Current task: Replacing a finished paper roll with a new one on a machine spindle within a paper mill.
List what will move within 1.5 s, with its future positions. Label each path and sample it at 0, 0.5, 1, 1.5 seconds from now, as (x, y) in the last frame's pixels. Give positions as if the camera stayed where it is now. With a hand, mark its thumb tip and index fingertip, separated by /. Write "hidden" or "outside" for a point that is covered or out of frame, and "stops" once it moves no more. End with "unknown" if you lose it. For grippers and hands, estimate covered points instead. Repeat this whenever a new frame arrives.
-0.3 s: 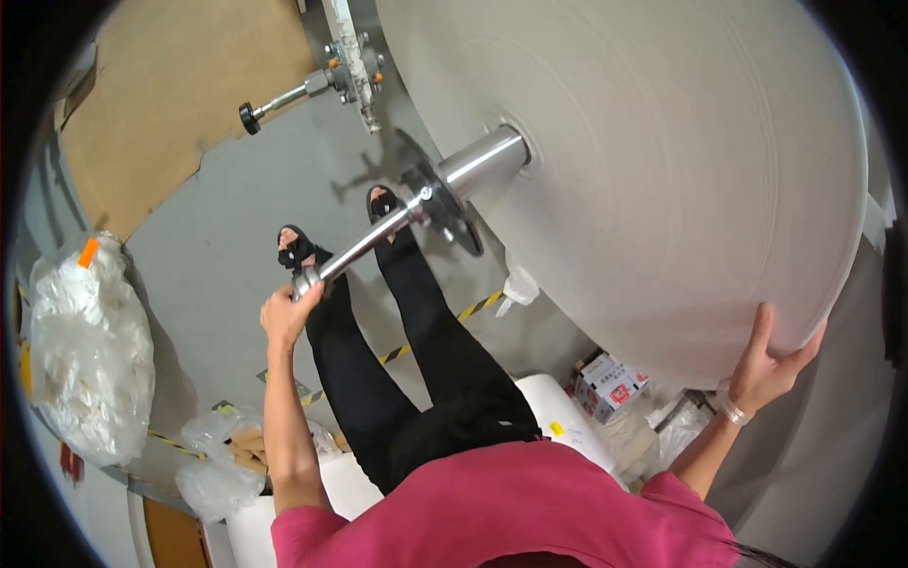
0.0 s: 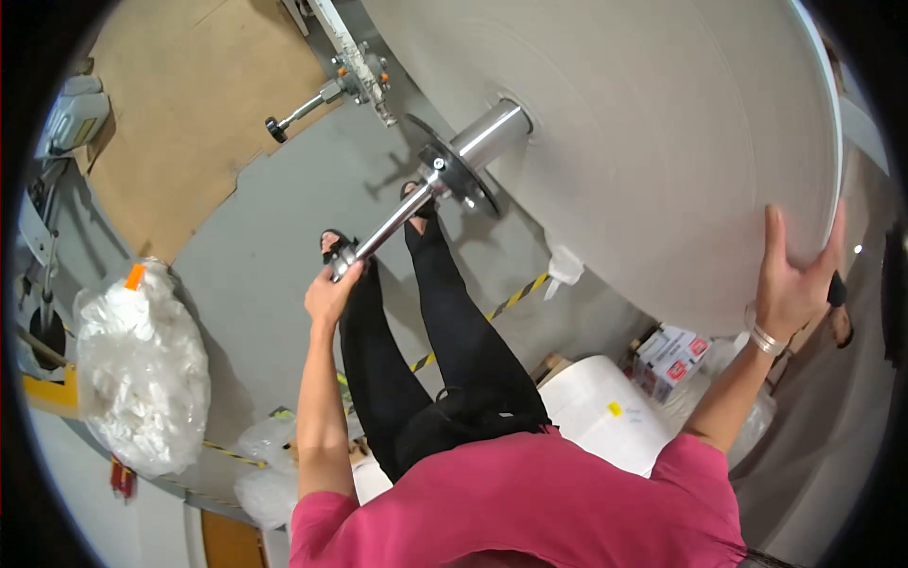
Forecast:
large white paper roll: (624, 142) (566, 122) (541, 85) (635, 110)
steel spindle shaft with flange disc: (443, 175) (413, 179) (416, 179) (407, 168)
left hand: (358, 268)/(338, 279) (336, 271)/(318, 266) unknown
right hand: (783, 212)/(837, 205) (496, 265)/(503, 257) (357, 219)/(367, 229) (340, 212)/(339, 232)

